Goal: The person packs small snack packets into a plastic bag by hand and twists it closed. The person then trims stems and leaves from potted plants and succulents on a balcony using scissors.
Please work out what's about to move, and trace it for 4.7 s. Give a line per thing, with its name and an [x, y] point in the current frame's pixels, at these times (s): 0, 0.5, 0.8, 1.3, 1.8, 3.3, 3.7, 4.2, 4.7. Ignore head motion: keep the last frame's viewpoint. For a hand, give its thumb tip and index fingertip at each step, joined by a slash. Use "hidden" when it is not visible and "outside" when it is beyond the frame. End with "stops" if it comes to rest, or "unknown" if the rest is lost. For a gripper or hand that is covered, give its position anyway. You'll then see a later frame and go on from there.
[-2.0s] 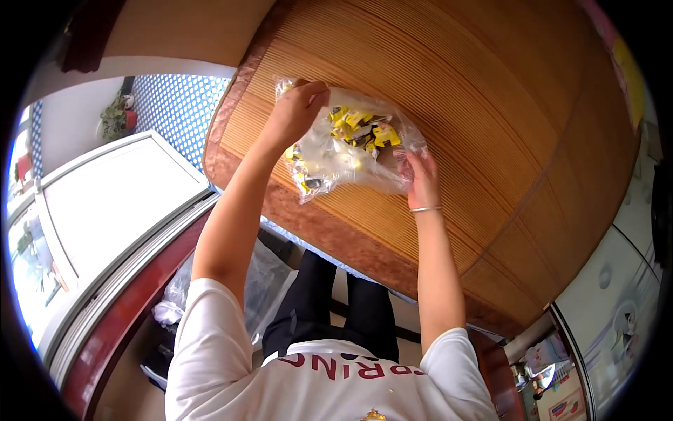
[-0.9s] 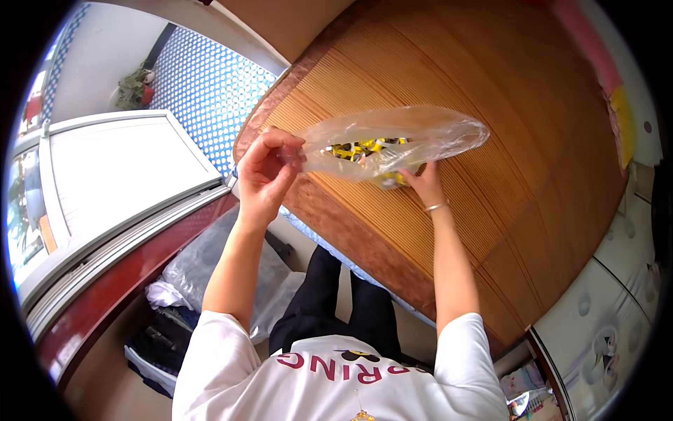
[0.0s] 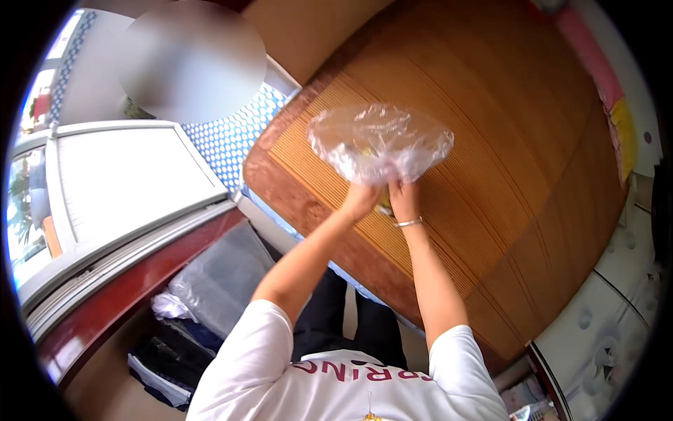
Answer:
clear plastic bag of snack packets: [381, 156] [381, 189] [433, 209] [494, 339] [560, 357] [533, 364] [516, 349] [486, 366] [447, 361]
left hand: [387, 179]/[390, 171] [387, 214]/[387, 193] [413, 242]/[419, 215] [479, 313]/[478, 303] [560, 376]/[577, 371] [526, 363]/[539, 351] [523, 362]/[518, 355] [498, 368]/[503, 353] [469, 359]/[474, 351]
right hand: [387, 171]/[390, 163] [357, 229]/[370, 202] [423, 242]/[435, 225] [586, 333]/[591, 304] [480, 388]/[477, 376] [525, 373]/[542, 371] [524, 345]/[536, 340] [502, 373]/[505, 374] [468, 364]/[495, 353]

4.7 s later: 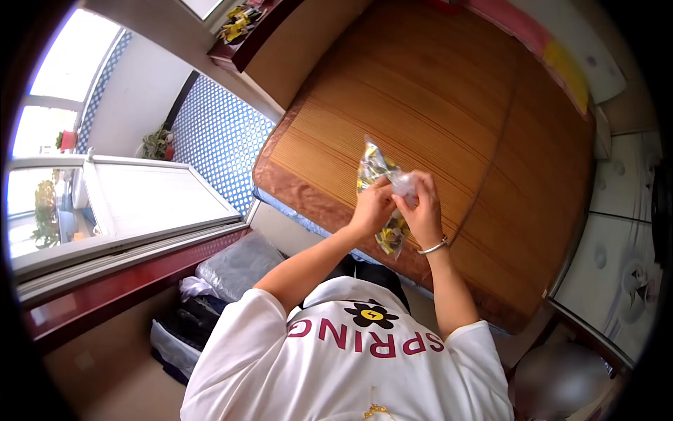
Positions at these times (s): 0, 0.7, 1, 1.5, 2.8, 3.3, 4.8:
clear plastic bag of snack packets: [383, 195] [442, 230] [444, 229] [446, 227] hidden hidden hidden
white balcony door with glass pane: [100, 200] [100, 200] [100, 200] [100, 200] [100, 200] [100, 200] [86, 168]
left hand: [403, 197]/[403, 190] [351, 227]/[354, 221] [333, 231]/[336, 228] [293, 230]/[297, 225] [132, 191]/[137, 187] [108, 128]/[110, 126] [94, 133]/[91, 136]
right hand: [398, 193]/[409, 175] [453, 225]/[453, 226] [462, 227]/[462, 227] [436, 227]/[438, 227] [177, 142]/[177, 147] [133, 107]/[135, 109] [80, 123]/[78, 125]

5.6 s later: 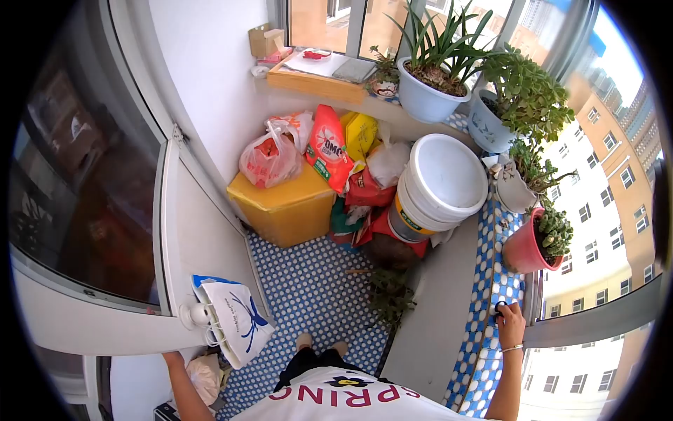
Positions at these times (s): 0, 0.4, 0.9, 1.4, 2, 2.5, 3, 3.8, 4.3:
white balcony door with glass pane: [168, 237] [156, 234] [159, 221] hidden hidden hidden hidden hidden hidden
black-handled scissors: [501, 305] [510, 320] [528, 315] [583, 244] [570, 177] [564, 169] [561, 166] [581, 173] [565, 143]
left hand: [163, 330]/[163, 325] [133, 338]/[136, 332] [307, 302]/[306, 300] [508, 167]/[519, 166] [548, 172]/[547, 169] [546, 168]/[546, 166] [545, 168]/[545, 166] [556, 153]/[559, 153] [539, 135]/[542, 135]
right hand: [502, 318]/[500, 311] [502, 334]/[509, 327] [507, 336]/[514, 334] [569, 300]/[578, 290] [577, 211]/[584, 198] [567, 198]/[574, 188] [566, 194]/[571, 186] [588, 195]/[592, 193] [572, 161]/[578, 155]

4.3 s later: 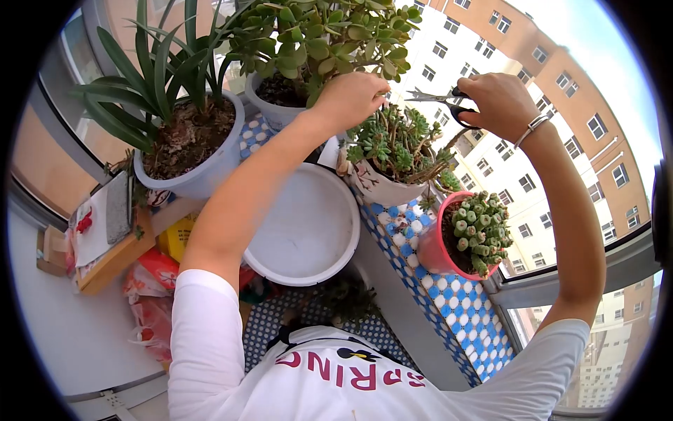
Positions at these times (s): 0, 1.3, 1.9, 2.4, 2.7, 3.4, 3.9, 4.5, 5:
black-handled scissors: [446, 100] [415, 119] [409, 125] [432, 134] [435, 143] [433, 147] [445, 142] [468, 115] [520, 185]
greenish cut succulent stem: hidden hidden hidden hidden hidden hidden [437, 97] [330, 191] [281, 237]
left hand: [383, 98]/[385, 91] [390, 95]/[381, 92] [390, 86]/[384, 84] [397, 75]/[406, 81] [403, 123]/[403, 125] [394, 131]/[404, 137] [407, 96]/[411, 81] [327, 231]/[338, 228] [412, 232]/[409, 216]
right hand: [466, 113]/[472, 95] [423, 126]/[441, 121] [417, 131]/[430, 124] [452, 143]/[462, 132] [456, 141]/[459, 141] [458, 149]/[459, 149] [465, 144]/[469, 138] [488, 134]/[494, 122] [529, 215]/[534, 188]

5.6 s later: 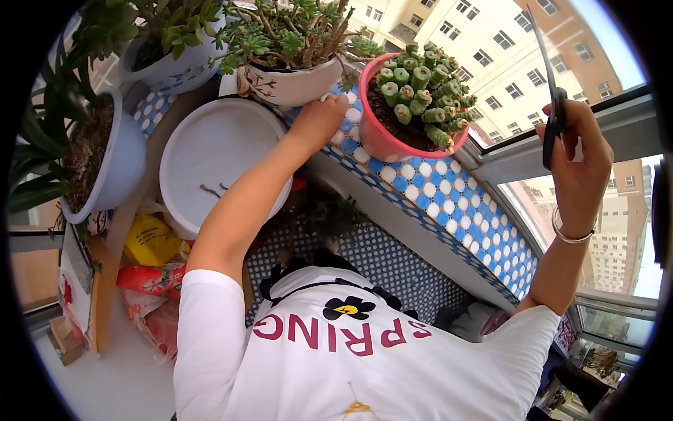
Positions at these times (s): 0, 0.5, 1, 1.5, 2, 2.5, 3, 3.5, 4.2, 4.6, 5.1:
black-handled scissors: [553, 95] [551, 228] [519, 236] [424, 265] [346, 257] [439, 274] [527, 181] [509, 119] [502, 117] [497, 114] [494, 113]
dark cut succulent stem: [224, 187] [224, 187] [224, 187] [224, 187] [239, 192] hidden hidden hidden hidden hidden hidden
left hand: [335, 112]/[335, 108] [443, 188]/[439, 184] [454, 180]/[456, 179] [314, 189]/[315, 184] [223, 192]/[226, 187] [395, 202]/[402, 198] [487, 86]/[495, 76] [464, 79]/[462, 73] [460, 72]/[457, 65] stops
right hand: [546, 128]/[551, 98] [536, 238]/[542, 233] [506, 247]/[513, 245] [414, 276]/[417, 271] [347, 273]/[350, 270] [422, 283]/[424, 282] [524, 202]/[532, 196] [524, 140]/[533, 138] [514, 137]/[524, 137] [509, 135]/[518, 137] [506, 131]/[513, 131]

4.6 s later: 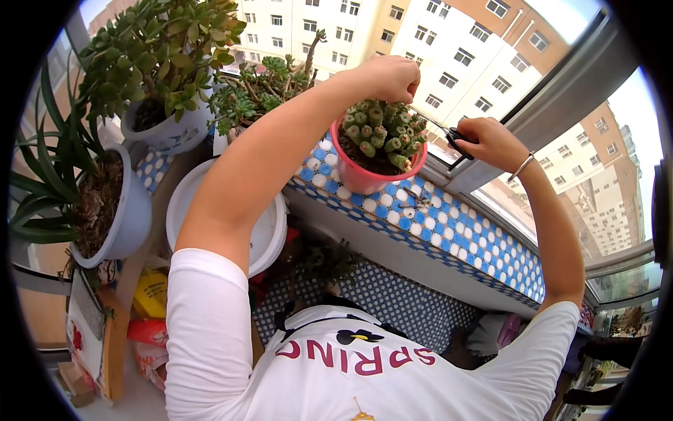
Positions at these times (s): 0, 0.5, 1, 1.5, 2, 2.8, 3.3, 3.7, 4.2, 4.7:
black-handled scissors: [446, 129] [444, 129] [446, 108] [433, 102] [429, 102] [445, 113] [443, 113] [441, 113] [454, 111] [449, 124]
left hand: [407, 101]/[403, 95] [408, 102]/[405, 96] [398, 68]/[395, 67] [385, 88]/[386, 85] [383, 84]/[382, 81] [400, 91]/[396, 87] [401, 91]/[396, 86] [402, 91]/[396, 86] [405, 86]/[400, 82] [410, 102]/[408, 98]
right hand: [459, 143]/[469, 143] [457, 141]/[464, 139] [462, 120]/[471, 119] [445, 109]/[460, 111] [442, 110]/[455, 109] [459, 123]/[470, 122] [458, 124]/[468, 124] [454, 123]/[464, 122] [466, 124]/[476, 122] [465, 139]/[472, 134]

